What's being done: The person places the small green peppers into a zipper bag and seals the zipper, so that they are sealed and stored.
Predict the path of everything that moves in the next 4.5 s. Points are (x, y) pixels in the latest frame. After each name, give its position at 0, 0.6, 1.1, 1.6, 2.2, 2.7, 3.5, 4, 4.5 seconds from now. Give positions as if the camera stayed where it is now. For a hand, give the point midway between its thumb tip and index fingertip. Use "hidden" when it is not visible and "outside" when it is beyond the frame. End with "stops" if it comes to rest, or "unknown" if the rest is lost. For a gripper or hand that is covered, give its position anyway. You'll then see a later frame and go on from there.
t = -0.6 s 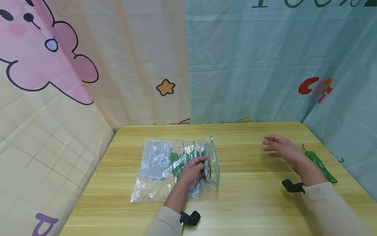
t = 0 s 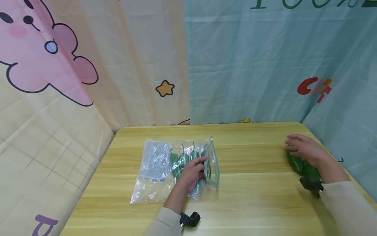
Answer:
small green pepper: (295, 161) (295, 161) (295, 161) (293, 159) (292, 159) (289, 157) (275, 152) (270, 151) (265, 150)
right hand: (287, 138) (297, 141) (294, 145) (292, 148) (290, 149) (288, 147) (275, 142) (269, 142) (265, 141)

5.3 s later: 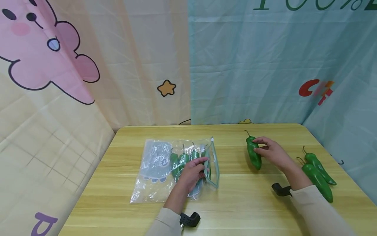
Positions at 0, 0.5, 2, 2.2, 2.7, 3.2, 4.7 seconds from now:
small green pepper: (254, 153) (244, 156) (221, 163) (219, 162) (215, 161) (215, 162) (204, 168)
right hand: (253, 146) (243, 149) (219, 155) (218, 154) (215, 153) stops

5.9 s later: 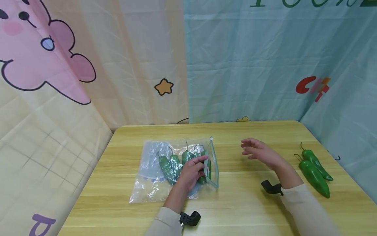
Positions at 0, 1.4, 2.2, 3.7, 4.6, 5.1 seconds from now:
small green pepper: (314, 178) (314, 178) (313, 178) (304, 175) (272, 169) (262, 164)
right hand: (243, 146) (308, 156) (313, 166) (302, 168) (272, 161) (262, 156)

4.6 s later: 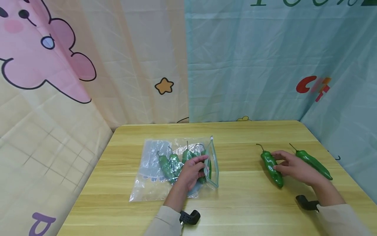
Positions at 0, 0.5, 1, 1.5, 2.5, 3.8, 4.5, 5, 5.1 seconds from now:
small green pepper: (272, 168) (262, 163) (250, 160) (243, 156) (228, 155) (215, 164) (215, 166) stops
right hand: (272, 161) (262, 156) (251, 153) (244, 150) (229, 149) (214, 157) (215, 160) (216, 158) (216, 157)

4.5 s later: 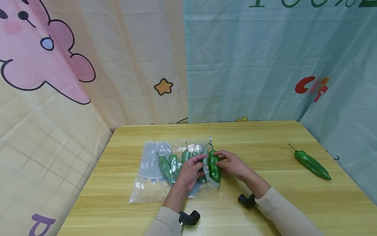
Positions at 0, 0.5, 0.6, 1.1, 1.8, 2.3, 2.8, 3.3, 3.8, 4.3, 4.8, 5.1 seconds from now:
small green pepper: (214, 167) (213, 167) (213, 167) (211, 166) (198, 166) stops
right hand: (214, 160) (215, 158) (216, 157) (214, 154) (211, 153) (217, 151) (233, 149) (254, 146) (272, 144) (291, 143) (306, 148) (307, 152)

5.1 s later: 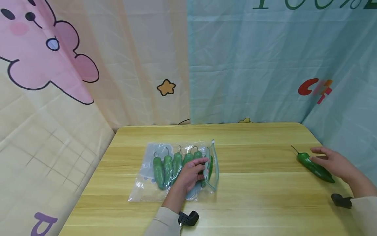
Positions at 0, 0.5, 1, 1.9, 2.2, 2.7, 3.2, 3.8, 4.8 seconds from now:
small green pepper: (315, 167) (314, 168) (314, 169) (305, 164) (298, 162) (286, 160) (270, 159) (254, 159) (227, 159)
right hand: (311, 154) (309, 158) (309, 159) (302, 154) (296, 152) (283, 150) (269, 150) (253, 150) (224, 150)

